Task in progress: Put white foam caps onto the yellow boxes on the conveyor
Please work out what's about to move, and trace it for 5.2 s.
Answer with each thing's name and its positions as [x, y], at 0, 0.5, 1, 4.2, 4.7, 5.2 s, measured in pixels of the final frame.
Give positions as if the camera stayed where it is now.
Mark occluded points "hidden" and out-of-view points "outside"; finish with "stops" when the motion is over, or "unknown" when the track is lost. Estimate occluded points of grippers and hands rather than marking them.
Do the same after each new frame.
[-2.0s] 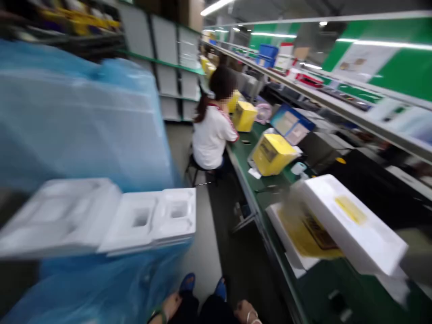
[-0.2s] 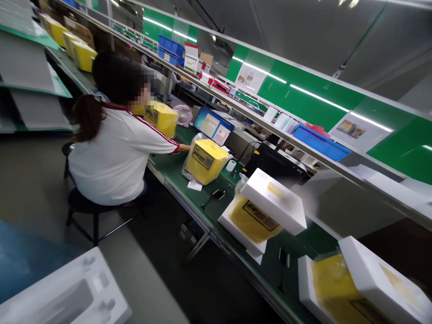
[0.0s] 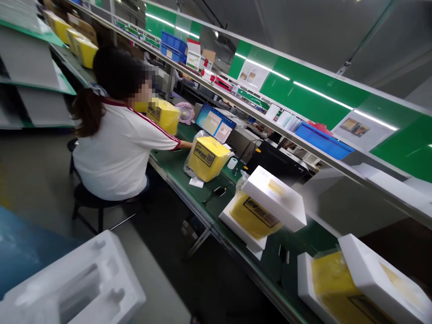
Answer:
white foam cap with square hole: hidden [196, 280] [218, 286] [216, 148] stops
white foam tray with slot: hidden outside outside hidden hidden [195, 154]

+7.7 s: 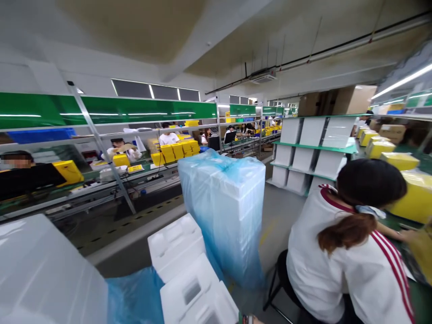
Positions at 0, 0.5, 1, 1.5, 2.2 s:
white foam tray with slot: hidden [264, 320] outside outside outside

